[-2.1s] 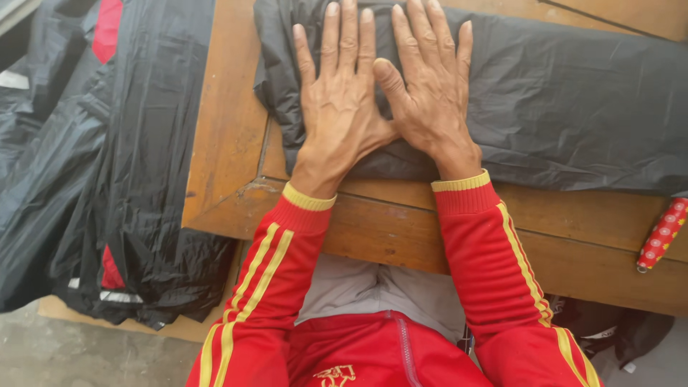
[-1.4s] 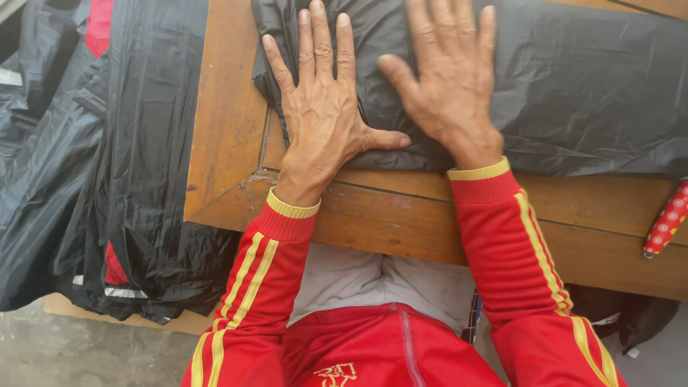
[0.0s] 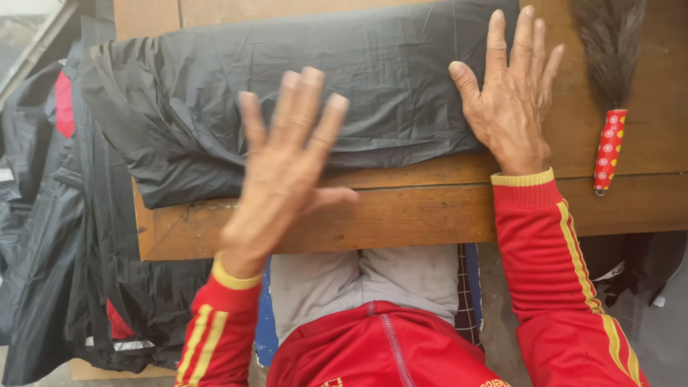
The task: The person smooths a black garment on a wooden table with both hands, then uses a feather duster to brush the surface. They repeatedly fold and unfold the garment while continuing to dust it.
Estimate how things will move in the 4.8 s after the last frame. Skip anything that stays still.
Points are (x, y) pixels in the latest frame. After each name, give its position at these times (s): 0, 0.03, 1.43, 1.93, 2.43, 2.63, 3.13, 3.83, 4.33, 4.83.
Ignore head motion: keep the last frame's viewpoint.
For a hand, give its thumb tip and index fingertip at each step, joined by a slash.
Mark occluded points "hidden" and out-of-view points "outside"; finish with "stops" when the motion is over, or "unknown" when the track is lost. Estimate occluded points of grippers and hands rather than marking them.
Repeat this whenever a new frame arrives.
feather duster with red handle: (613, 67) (613, 67) (632, 59) (447, 66) (486, 84) (354, 99) (416, 89) (387, 93) (399, 62) (403, 65)
left hand: (356, 197)/(341, 96) (367, 203)/(361, 103) (540, 136)/(555, 107) (348, 74)/(313, 20) (345, 75)/(309, 23) (322, 95)/(306, 36) (334, 59)/outside (343, 59)/(314, 2) (346, 54)/outside (316, 24)/outside
right hand: (453, 66)/(500, 14) (453, 67)/(498, 16) (603, 147)/(642, 116) (463, 170)/(472, 134) (464, 192)/(476, 155) (419, 218)/(417, 181) (416, 219)/(424, 188) (440, 216)/(444, 172) (452, 195)/(453, 160) (436, 197)/(439, 164)

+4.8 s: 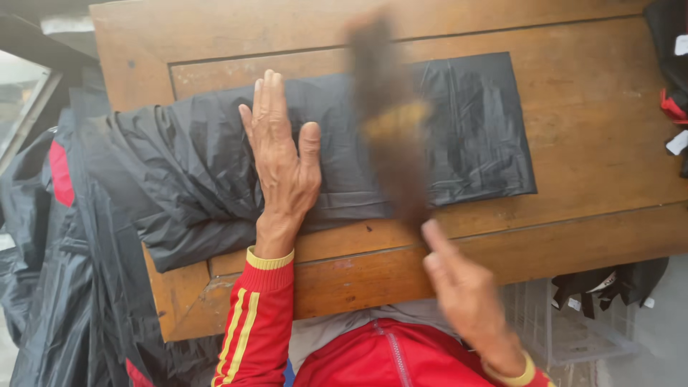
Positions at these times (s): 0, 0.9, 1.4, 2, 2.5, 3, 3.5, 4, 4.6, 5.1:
folded black garment: (310, 153) (310, 153) (310, 153) (310, 153) (299, 157) (306, 157) (298, 161) (297, 158) (295, 161) (303, 153)
feather duster with red handle: (396, 140) (259, 196) (288, 157) (557, 131) (538, 156) (392, 265) (464, 219) (623, 183) (538, 137) (538, 137)
left hand: (312, 125)/(278, 82) (110, 181)/(105, 134) (155, 158)/(127, 115) (401, 234)/(398, 142) (407, 196)/(412, 173) (405, 190)/(422, 174) (409, 191)/(416, 186) (405, 196)/(400, 183) (357, 179)/(316, 113) (342, 110)/(322, 69)
right hand: (437, 261)/(437, 227) (368, 270)/(350, 234) (371, 253)/(361, 221) (526, 215)/(548, 182) (497, 249)/(502, 222) (411, 326)/(407, 286) (482, 270)/(488, 237) (580, 258)/(611, 229) (464, 171)/(487, 132) (350, 114)/(352, 65)

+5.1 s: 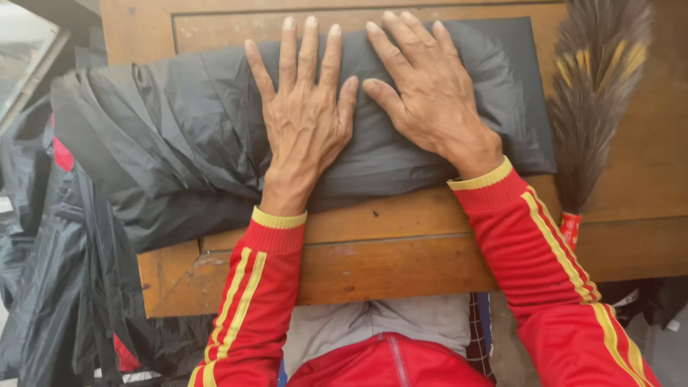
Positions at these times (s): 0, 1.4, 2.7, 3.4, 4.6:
folded black garment: (310, 120) (311, 121) (296, 123) (247, 141) (275, 130)
left hand: (356, 76)/(337, 25) (347, 81)/(327, 30) (347, 80)/(305, 30) (395, 118)/(390, 62) (400, 116)/(378, 56)
right hand: (365, 81)/(371, 25) (512, 3)/outside (386, 72)/(418, 6) (396, 75)/(425, 23) (397, 77)/(429, 18)

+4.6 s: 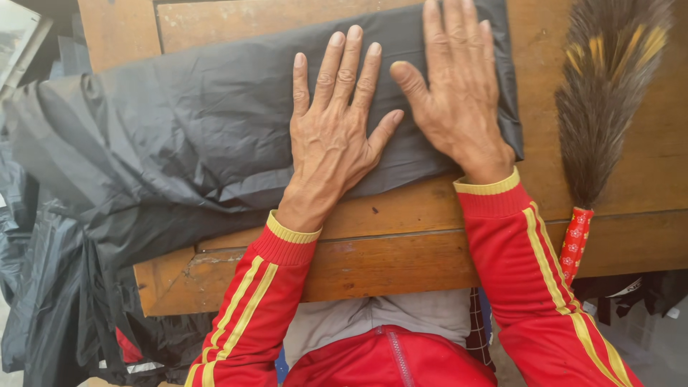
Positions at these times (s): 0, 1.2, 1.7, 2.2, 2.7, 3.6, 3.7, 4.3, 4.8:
folded black garment: (269, 127) (306, 111) (326, 101) (332, 101) (336, 100) (334, 101) (335, 99) (333, 105) (328, 105)
left hand: (401, 110)/(377, 46) (402, 110)/(369, 42) (351, 71)/(286, 15) (351, 75)/(287, 19) (350, 77)/(292, 19) (346, 75)/(294, 19) (345, 75)/(292, 19) (414, 137)/(404, 72) (405, 132)/(400, 72)
right hand: (397, 69)/(432, 3) (389, 78)/(419, 8) (352, 85)/outside (422, 41)/outside (373, 80)/(410, 5) (392, 57)/outside (412, 46)/outside (384, 63)/(408, 2) (354, 83)/(364, 25)

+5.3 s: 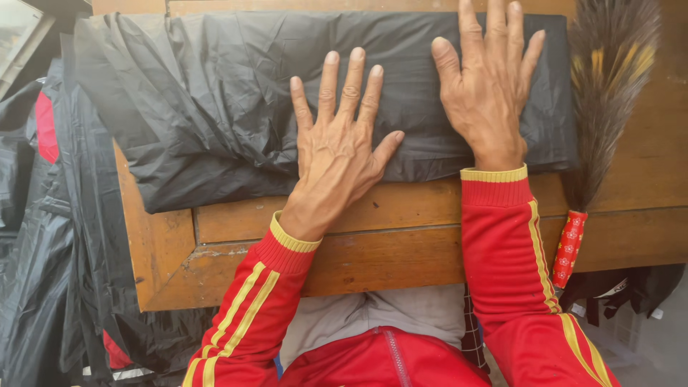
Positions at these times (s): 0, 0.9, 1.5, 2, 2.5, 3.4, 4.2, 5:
folded black garment: (328, 102) (228, 128) (230, 123) (252, 119) (259, 115) (308, 108) (329, 101) (329, 101)
feather duster with red handle: (602, 108) (602, 108) (602, 108) (602, 108) (602, 108) (602, 108) (638, 108) (438, 93)
left hand: (401, 134)/(378, 66) (393, 110)/(386, 55) (386, 108)/(381, 57) (365, 100)/(346, 39) (379, 102)/(347, 40) (382, 116)/(344, 48) (459, 151)/(441, 72) (371, 72)/(332, 13)
right hand: (432, 45)/outside (376, 73)/(402, 18) (347, 101)/(375, 30) (344, 103)/(376, 25) (415, 55)/(457, 0) (412, 70)/(444, 15) (596, 219)/(616, 194) (464, 228)/(463, 190)

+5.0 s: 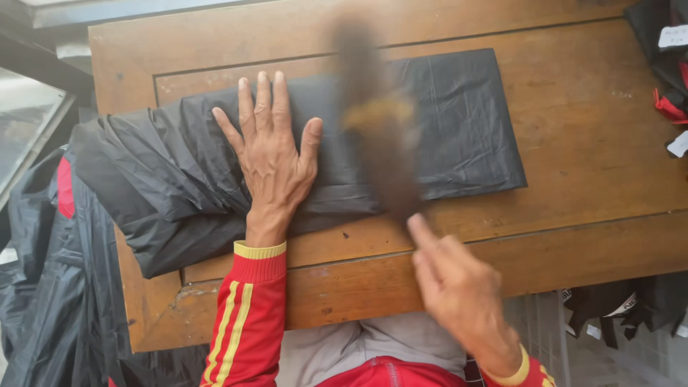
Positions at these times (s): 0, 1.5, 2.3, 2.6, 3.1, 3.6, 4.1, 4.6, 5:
folded black garment: (299, 153) (299, 153) (299, 153) (299, 153) (299, 153) (299, 153) (299, 153) (299, 153) (289, 134)
feather duster with red handle: (383, 134) (225, 166) (271, 111) (275, 96) (497, 88) (453, 94) (423, 106) (530, 90) (522, 88)
left hand: (318, 123)/(279, 79) (84, 189)/(91, 154) (214, 124)/(186, 100) (268, 101)/(229, 67) (305, 123)/(229, 59) (306, 120)/(231, 59) (305, 124)/(234, 63) (353, 219)/(336, 116) (347, 210)/(343, 124)
right hand: (426, 255)/(419, 219) (306, 263)/(293, 224) (320, 185)/(315, 145) (317, 150)/(314, 114) (505, 183)/(507, 152) (491, 187)/(488, 156) (478, 200)/(472, 168) (516, 182)/(539, 138) (448, 136)/(415, 128)

